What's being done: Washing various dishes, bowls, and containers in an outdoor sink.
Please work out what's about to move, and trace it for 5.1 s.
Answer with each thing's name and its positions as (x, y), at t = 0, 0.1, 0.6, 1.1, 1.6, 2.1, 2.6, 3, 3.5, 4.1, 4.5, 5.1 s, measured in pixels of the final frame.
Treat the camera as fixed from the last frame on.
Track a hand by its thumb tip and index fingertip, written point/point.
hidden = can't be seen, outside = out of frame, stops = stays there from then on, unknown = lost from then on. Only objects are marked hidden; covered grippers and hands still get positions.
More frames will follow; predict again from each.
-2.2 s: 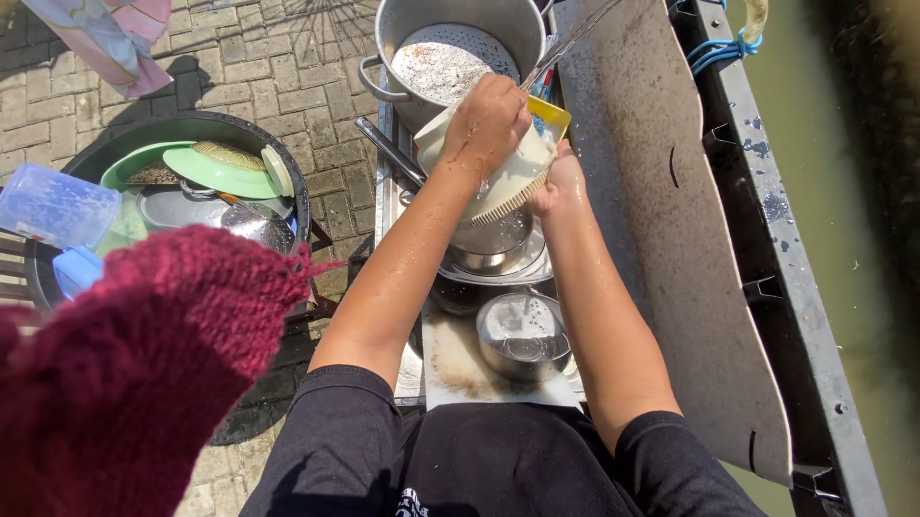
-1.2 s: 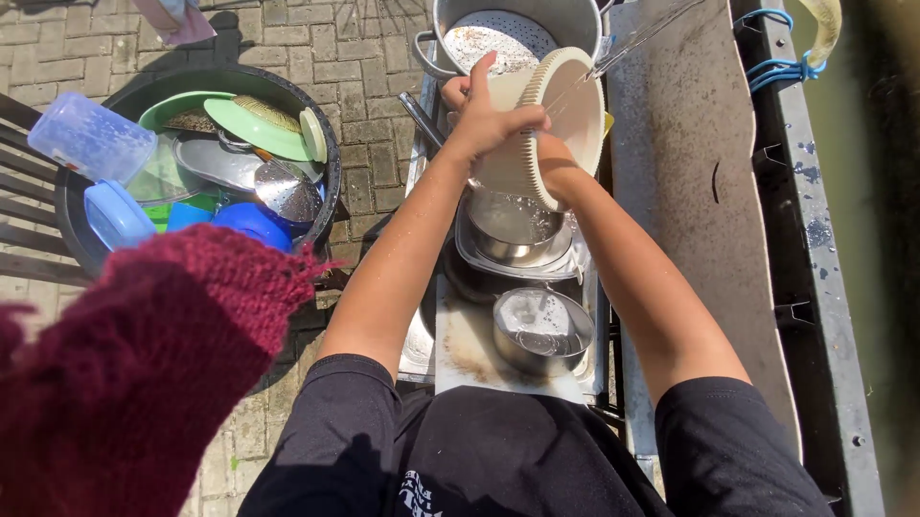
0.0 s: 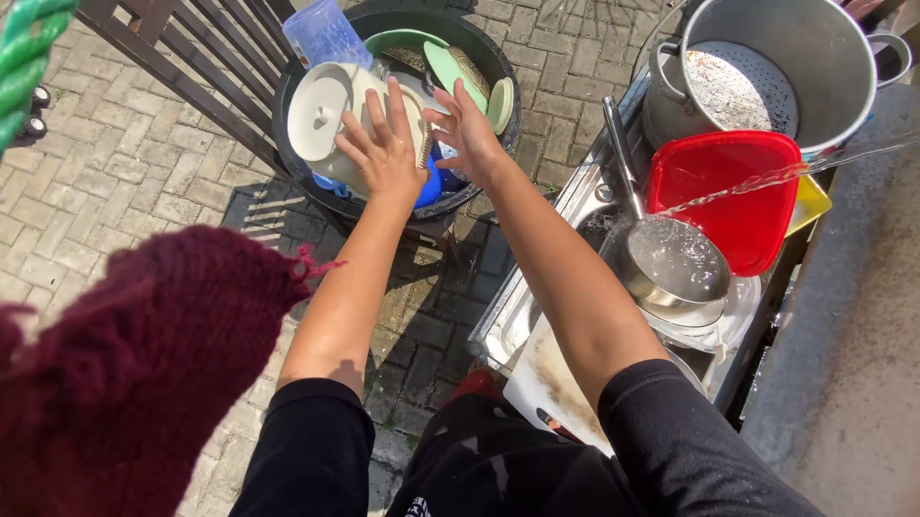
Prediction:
cream plastic container with ribbed rim: (352, 124) (340, 130) (345, 133) (412, 166) (391, 143) (417, 139) stops
blue scrubber: hidden hidden hidden hidden hidden hidden (782, 143) (791, 142) (802, 140) (784, 228) (758, 289) (755, 327)
left hand: (417, 162)/(399, 83) (410, 168)/(382, 98) (382, 167)/(343, 106) (432, 204)/(412, 183) (429, 167)/(398, 151) (629, 144)/(618, 134) (652, 195)/(658, 196) (670, 234)/(654, 235) (675, 280)/(655, 258) (613, 183)/(602, 171) (691, 306)/(701, 301) (685, 300)/(687, 277)
right hand: (461, 81)/(439, 91) (438, 90)/(418, 104) (474, 123)/(464, 138) (488, 144)/(478, 155) (513, 141)/(499, 151) (635, 152)/(624, 151) (736, 198)/(736, 192) (741, 176)/(757, 156) (778, 145)/(803, 134) (821, 224)/(804, 201) (793, 273)/(754, 263) (787, 316)/(760, 308)

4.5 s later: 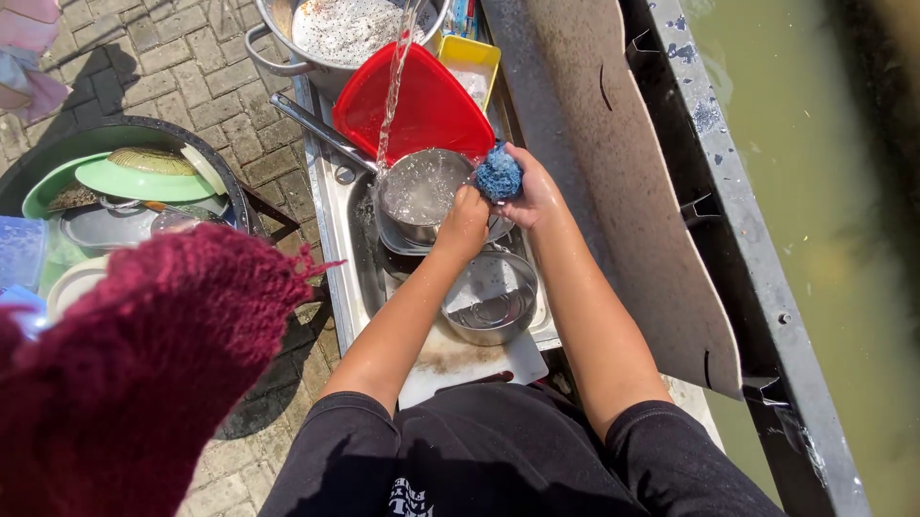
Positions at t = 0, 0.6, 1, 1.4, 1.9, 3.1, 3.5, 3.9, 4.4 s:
blue scrubber: (497, 175) (526, 200) (526, 204) (522, 200) (564, 218) (578, 165) (537, 191) (476, 201) (459, 211)
white plate with green leaf print: hidden hidden hidden (486, 209) (521, 217) (500, 155) (447, 173) (481, 224) (480, 220)
brown glass bowl: hidden hidden hidden (462, 206) (525, 263) (408, 236) (369, 228) (323, 228) (323, 228)
left hand: (484, 216)/(487, 206) (482, 212)/(473, 192) (480, 204)/(471, 182) (490, 221)/(475, 184) (521, 255)/(510, 246) (440, 187)/(426, 182) (393, 158)/(405, 149) (437, 204)/(443, 190) (451, 208)/(444, 188)
right hand: (514, 141)/(488, 153) (542, 172)/(525, 179) (542, 174)/(525, 182) (537, 171)/(522, 178) (552, 155)/(527, 181) (560, 172)/(564, 148) (520, 178)/(527, 172) (477, 192)/(488, 169) (447, 250)/(452, 216)

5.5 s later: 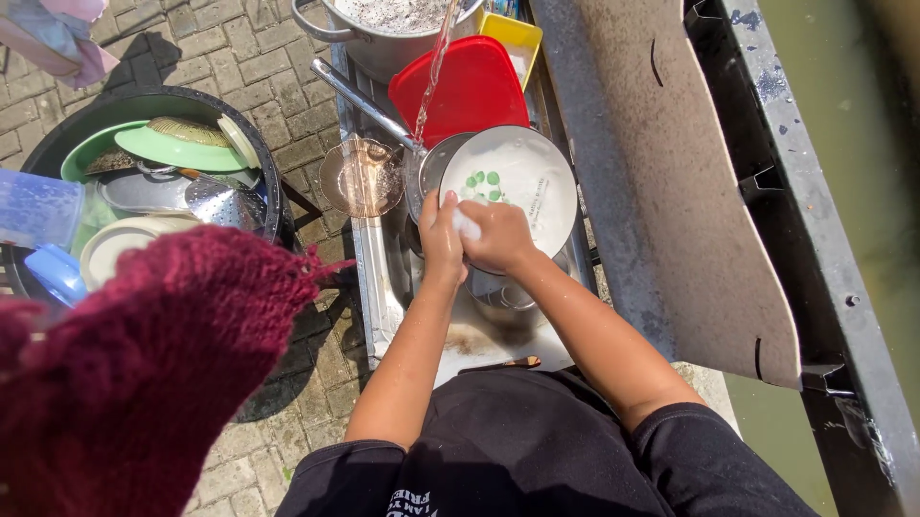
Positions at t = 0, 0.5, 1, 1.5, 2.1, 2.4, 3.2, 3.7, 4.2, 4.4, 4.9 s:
blue scrubber: hidden (491, 211) (490, 200) (490, 188) (469, 158) (505, 177) (577, 160) (533, 131) (548, 175) (553, 190) (564, 225)
white plate with green leaf print: (509, 195) (488, 194) (497, 181) (477, 182) (493, 192) (478, 199) (487, 222) (473, 230) (531, 225) (556, 198) (509, 139)
left hand: (448, 191)/(458, 192) (436, 181)/(441, 188) (438, 171)/(445, 168) (426, 180)/(426, 175) (443, 184)/(443, 177) (434, 188)/(430, 180) (469, 196)/(460, 184) (475, 188)/(486, 173) (503, 188)/(503, 163) (511, 181)/(508, 156) (452, 167)/(435, 147)
right hand: (462, 226)/(470, 218) (492, 230)/(496, 182) (447, 242)/(440, 199) (478, 205)/(492, 174) (449, 178)/(472, 156) (472, 201)/(481, 181) (557, 149)/(547, 150) (526, 128)/(511, 124) (549, 166)/(522, 155) (554, 188)/(523, 173) (551, 211)/(558, 182)

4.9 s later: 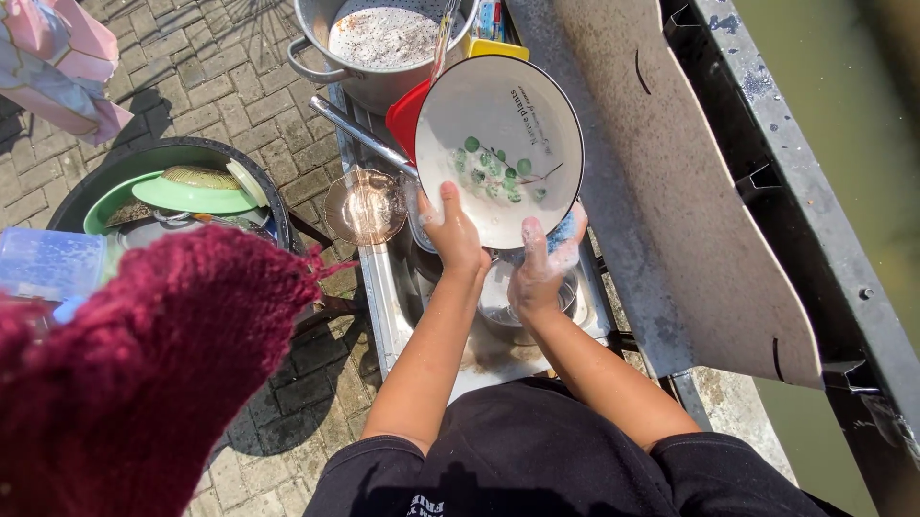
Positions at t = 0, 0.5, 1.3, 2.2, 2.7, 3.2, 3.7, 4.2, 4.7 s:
blue scrubber: (561, 230) (573, 206) (591, 171) (583, 176) (579, 180) (585, 182) (580, 184) (582, 184) (587, 188)
white plate with green leaf print: (499, 152) (540, 195) (477, 163) (464, 162) (473, 147) (470, 161) (481, 159) (483, 147) (489, 153)
left hand: (447, 184)/(429, 166) (489, 178)/(492, 165) (456, 116)/(446, 120) (433, 113)/(436, 117) (462, 95)/(444, 110) (444, 144)/(440, 118) (454, 144)/(450, 122) (450, 134)/(443, 122) (448, 113)/(442, 138)
right hand: (546, 218)/(551, 188) (571, 155)/(545, 148) (579, 157)/(585, 141) (573, 161)/(578, 147) (571, 167)/(574, 153) (574, 172)/(581, 155) (569, 173)/(575, 157) (571, 173)/(576, 159) (577, 175)/(582, 162)

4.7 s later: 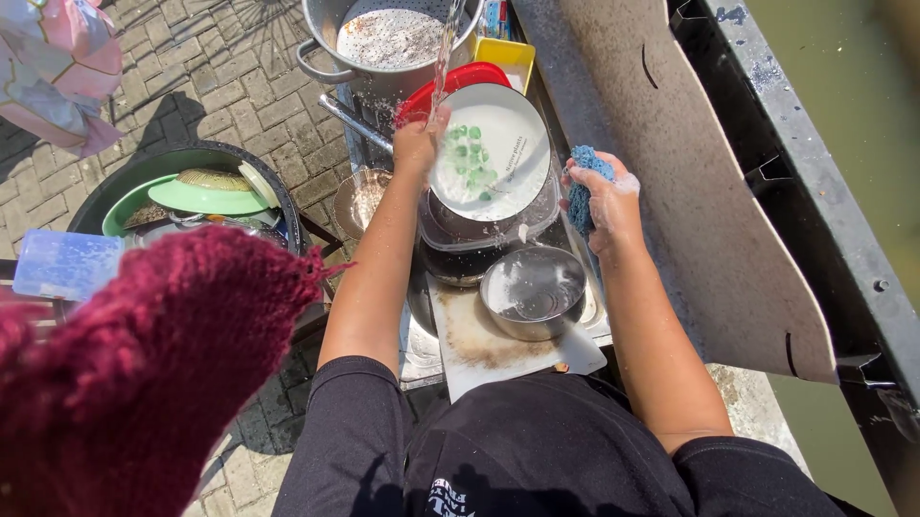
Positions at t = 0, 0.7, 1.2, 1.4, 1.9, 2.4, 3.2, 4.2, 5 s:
white plate with green leaf print: (487, 151) (474, 155) (464, 147) (456, 144) (451, 143) (449, 145) (458, 154) (471, 138) (460, 157)
left hand: (446, 111)/(441, 137) (435, 130)/(430, 142) (452, 121)/(450, 112) (441, 120)/(441, 100) (434, 110)/(443, 98) (428, 118)/(438, 100) (435, 120)/(444, 107) (438, 120)/(454, 96) (436, 123)/(439, 119)

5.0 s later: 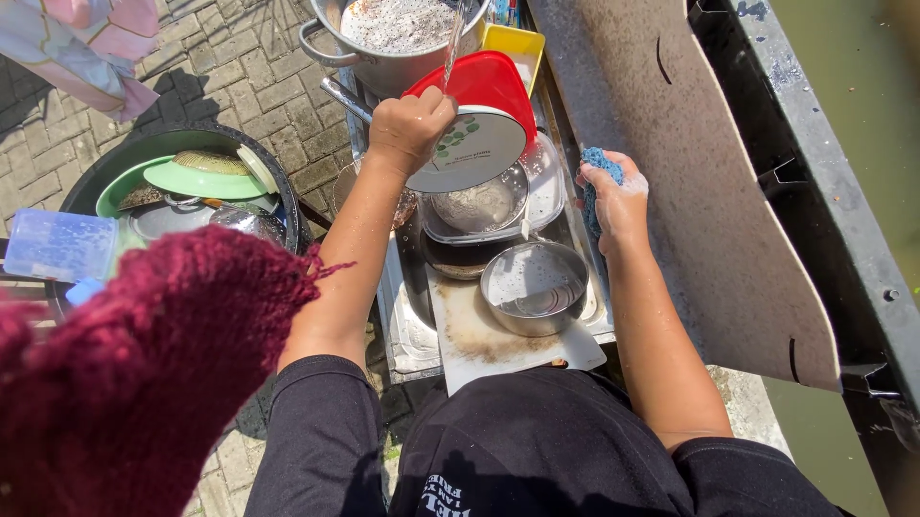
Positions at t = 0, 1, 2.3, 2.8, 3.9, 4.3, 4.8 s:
blue scrubber: (597, 182) (618, 183) (614, 189) (615, 184) (593, 176) (509, 172) (363, 168)
white plate with green leaf print: (463, 149) (488, 168) (485, 174) (453, 123) (463, 180) (389, 211) (243, 233)
left hand: (439, 114)/(442, 109) (465, 208)/(441, 167) (453, 138)/(450, 132) (421, 108)/(438, 74) (435, 151)/(443, 113) (336, 192)/(330, 186) (213, 232)/(200, 199)
right hand: (586, 166)/(591, 156) (613, 165)/(615, 155) (609, 170)/(612, 161) (611, 167)/(613, 158) (582, 156)/(588, 146) (497, 158)/(501, 143) (349, 176)/(349, 159)

